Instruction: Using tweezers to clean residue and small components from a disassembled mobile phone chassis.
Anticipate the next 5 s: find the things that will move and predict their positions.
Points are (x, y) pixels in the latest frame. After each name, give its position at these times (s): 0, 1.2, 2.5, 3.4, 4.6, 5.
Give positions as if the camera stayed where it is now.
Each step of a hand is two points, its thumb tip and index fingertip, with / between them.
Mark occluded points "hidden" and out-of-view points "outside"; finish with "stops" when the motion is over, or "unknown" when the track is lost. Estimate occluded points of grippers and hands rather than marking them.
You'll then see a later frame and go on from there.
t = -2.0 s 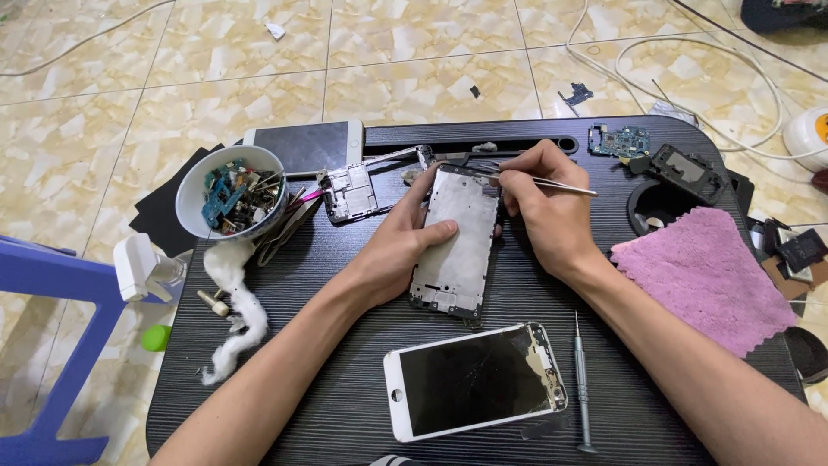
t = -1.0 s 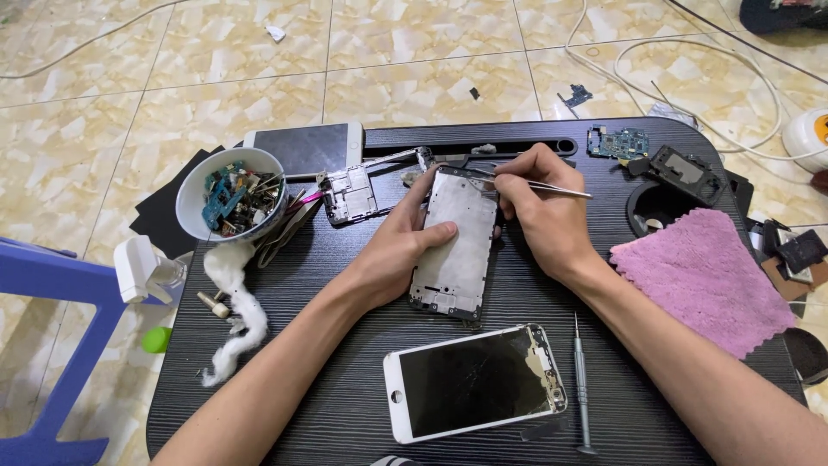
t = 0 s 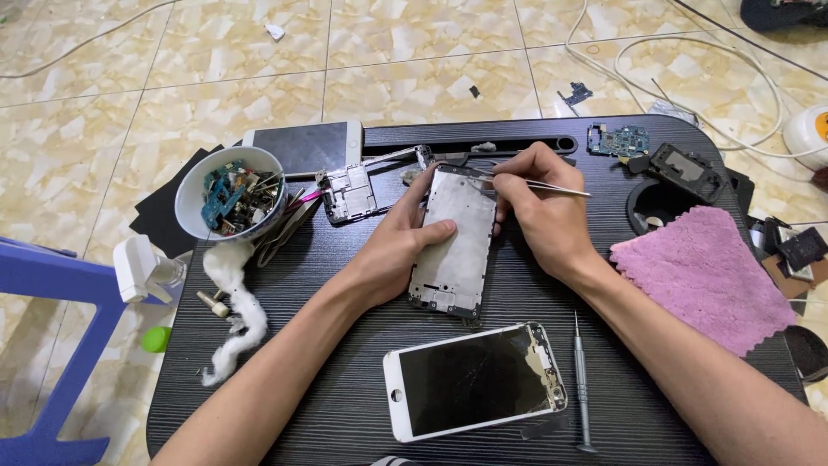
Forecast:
metal tweezers: (532, 184) (534, 182) (519, 189) (526, 184) (502, 192) (503, 191)
right hand: (496, 179)/(492, 172) (500, 177)/(496, 170) (493, 178)/(489, 169) (495, 179)/(491, 170) (471, 192)/(472, 178) (473, 192)/(473, 178)

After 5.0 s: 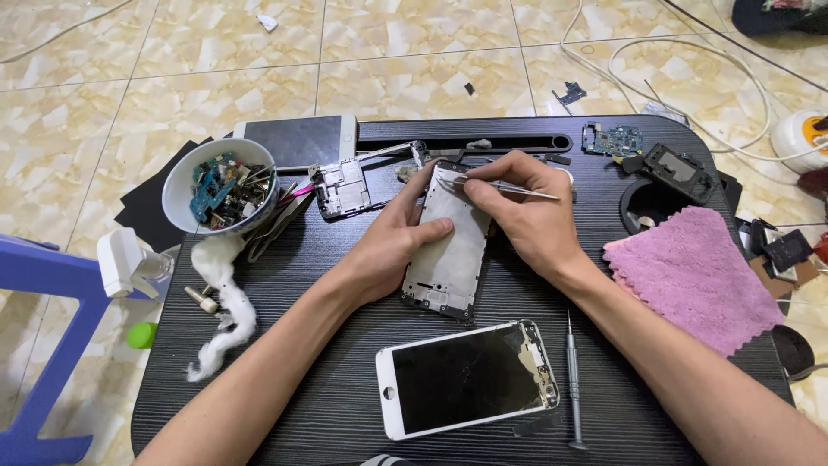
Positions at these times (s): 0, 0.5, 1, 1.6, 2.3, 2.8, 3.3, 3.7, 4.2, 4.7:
silver phone chassis with black frame: (449, 239) (446, 240) (446, 264) (443, 257) (455, 250) (446, 253) stops
metal tweezers: (499, 188) (522, 176) (502, 180) (508, 178) (503, 191) (501, 189) (497, 192) (497, 194) (500, 189) (496, 195)
left hand: (449, 220)/(436, 162) (453, 212)/(432, 167) (460, 179)/(458, 206) (443, 169)/(458, 191) (464, 196)/(453, 187) (465, 215)/(462, 188) (463, 222)/(465, 192) stops
right hand: (469, 188)/(469, 174) (492, 170)/(494, 156) (473, 179)/(472, 164) (479, 166)/(475, 154) (470, 185)/(472, 170) (471, 186)/(472, 173) (473, 186)/(472, 176) (472, 188)/(471, 177) (471, 186)/(470, 175) (465, 194)/(465, 181)

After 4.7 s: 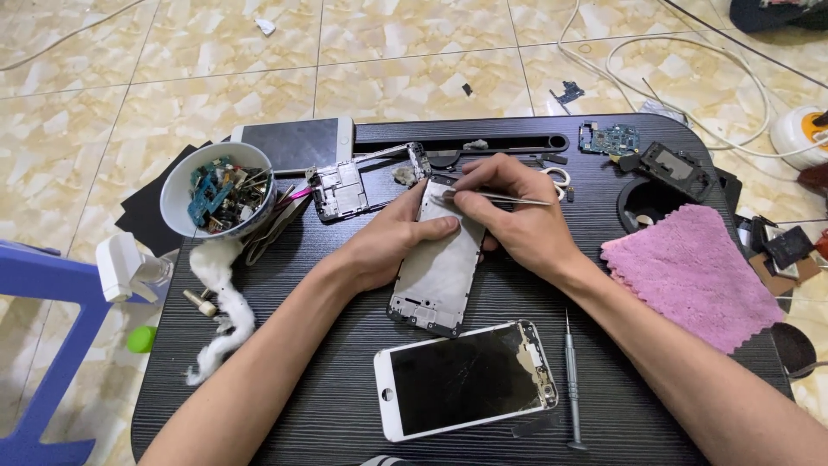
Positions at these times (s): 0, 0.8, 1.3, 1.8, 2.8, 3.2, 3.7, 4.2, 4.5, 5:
silver phone chassis with black frame: (439, 255) (440, 253) (440, 253) (434, 255) (416, 249) stops
left hand: (458, 227)/(460, 187) (456, 223)/(459, 186) (456, 223)/(457, 190) (466, 233)/(467, 197) (439, 243)/(435, 177) (442, 245)/(442, 181) (452, 247)/(449, 181) (440, 246)/(438, 181) (436, 242)/(431, 180) (444, 247)/(444, 185)

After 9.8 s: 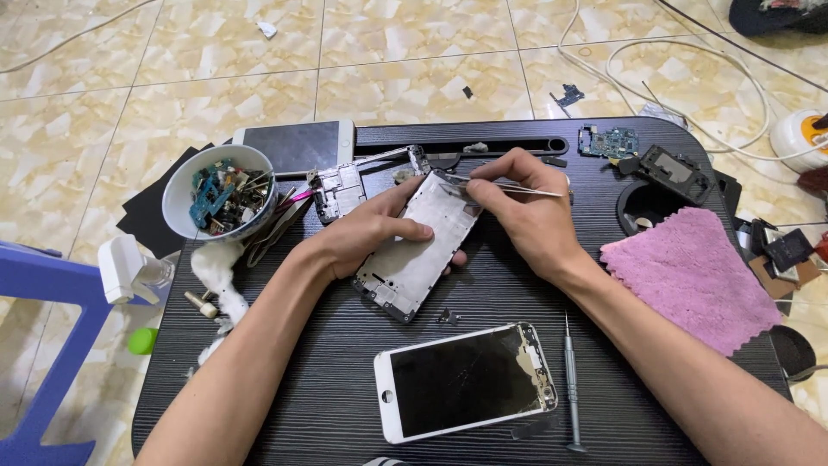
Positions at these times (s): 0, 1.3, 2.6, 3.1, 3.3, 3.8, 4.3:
silver phone chassis with black frame: (418, 247) (443, 252) (457, 233) stops
metal tweezers: (502, 185) (508, 177) (493, 201) (501, 192) (501, 191) (502, 188) (496, 193)
left hand: (442, 249)/(439, 188) (431, 173)/(450, 190) (446, 208)/(446, 182) stops
right hand: (472, 186)/(473, 175) (473, 171)/(479, 158) (455, 195)/(462, 184) (465, 186)/(470, 175) (466, 186)/(471, 174) (465, 187)/(471, 178) (460, 189)/(465, 180)

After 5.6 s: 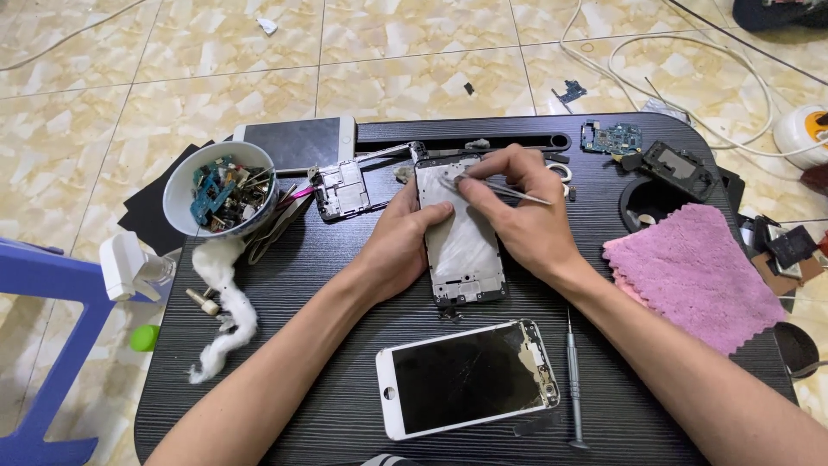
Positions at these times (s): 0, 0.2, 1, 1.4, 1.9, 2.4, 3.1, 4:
left hand: (452, 203)/(452, 177) (452, 204)/(453, 179) (450, 205)/(452, 178) (448, 204)/(450, 176) (447, 204)/(447, 175) (449, 202)/(450, 178) (445, 201)/(448, 175) (444, 183)/(436, 173)

